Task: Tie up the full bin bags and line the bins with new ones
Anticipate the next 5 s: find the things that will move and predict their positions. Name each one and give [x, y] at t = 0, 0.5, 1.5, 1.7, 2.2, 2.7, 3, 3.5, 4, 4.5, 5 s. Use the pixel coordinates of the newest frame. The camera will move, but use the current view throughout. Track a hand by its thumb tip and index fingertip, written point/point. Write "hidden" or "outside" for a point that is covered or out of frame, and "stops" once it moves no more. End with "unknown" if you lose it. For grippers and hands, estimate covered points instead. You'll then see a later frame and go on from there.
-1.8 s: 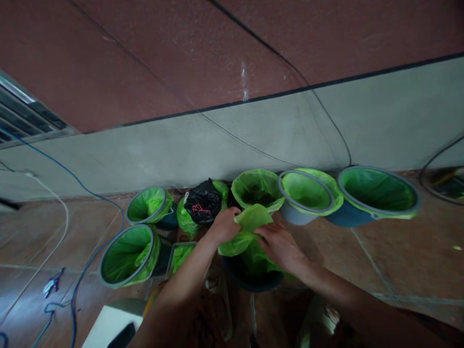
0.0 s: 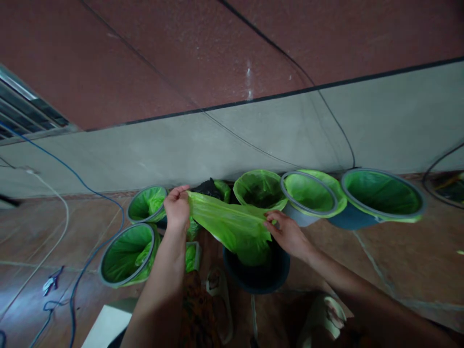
green plastic bin bag: [235, 227] [238, 231] [255, 222] [227, 229] [257, 236] [226, 237] [248, 245] [246, 236] [248, 236] [243, 222] [230, 205]
left hand: [190, 193]/[190, 187] [174, 194]/[175, 190] [262, 226]/[258, 199] [263, 227]/[269, 221] [248, 225]/[259, 220] [272, 227]/[271, 221] [253, 220]/[264, 217] [245, 214]/[251, 210] [243, 201]/[237, 218] [205, 186]/[207, 197] [175, 187]/[175, 196]
right hand: [265, 223]/[266, 227] [276, 222]/[277, 221] [279, 224]/[268, 225] [276, 223]/[268, 212] [272, 220]/[273, 221] [271, 221]/[269, 211] [267, 227]/[264, 225] [267, 220]/[268, 224] [266, 221]/[264, 223] [282, 225]/[274, 224] [284, 212]/[281, 216]

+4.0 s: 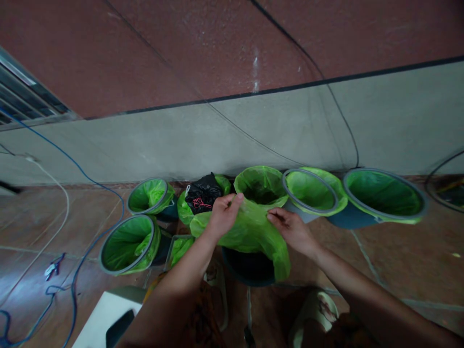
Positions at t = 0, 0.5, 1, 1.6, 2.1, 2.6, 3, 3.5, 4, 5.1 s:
green plastic bin bag: [248, 230] [243, 217] [231, 199] [243, 201] [243, 207] [230, 204] [214, 203] [218, 198] [217, 203] [221, 191]
left hand: [244, 195]/[237, 212] [206, 179]/[208, 190] [176, 179]/[176, 188] [207, 185]/[205, 189] [211, 185]/[210, 191] [179, 181]/[180, 184] [252, 220]/[261, 194] [255, 224]/[267, 224] [166, 178]/[165, 178] [270, 219]/[266, 209]
right hand: [267, 216]/[264, 218] [282, 222]/[274, 220] [285, 208]/[281, 213] [289, 198]/[289, 202] [293, 194]/[294, 199] [284, 206]/[289, 198] [268, 224]/[269, 214] [261, 228]/[257, 226] [271, 229]/[275, 236] [274, 222]/[281, 227]

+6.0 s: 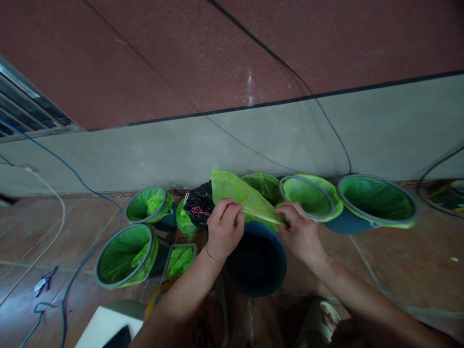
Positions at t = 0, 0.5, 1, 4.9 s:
green plastic bin bag: [242, 198] [253, 208] [262, 202] [253, 263]
left hand: [235, 211]/[244, 210] [179, 196]/[184, 191] [180, 198]/[183, 196] [225, 258]/[227, 256]
right hand: [284, 221]/[275, 216] [319, 208]/[309, 197] [328, 202]/[326, 192] [255, 244]/[250, 243]

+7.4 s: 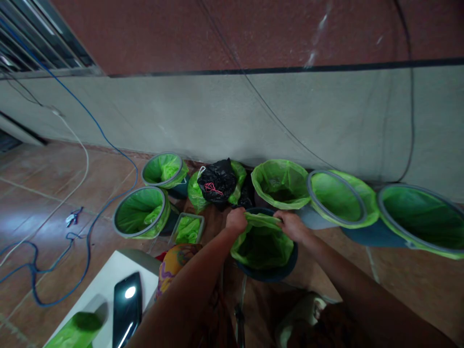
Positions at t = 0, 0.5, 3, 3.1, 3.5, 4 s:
green plastic bin bag: [262, 243] [262, 244] [267, 240] [266, 242] [265, 252] [265, 250]
left hand: [242, 217]/[245, 217] [260, 220]/[263, 208] [253, 213]/[253, 215] [255, 213]/[255, 216] [263, 217]/[267, 220] [247, 210]/[249, 211]

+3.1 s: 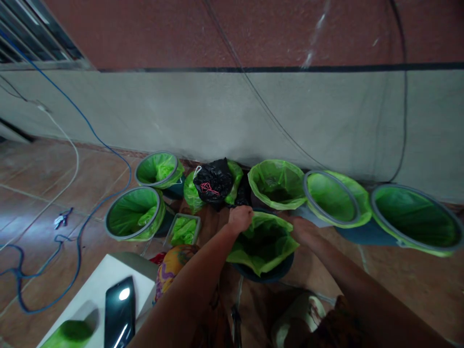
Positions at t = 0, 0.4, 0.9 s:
green plastic bin bag: [262, 244] [261, 254] [262, 251]
left hand: [252, 214]/[252, 217] [260, 218]/[263, 221] [244, 211]/[245, 212]

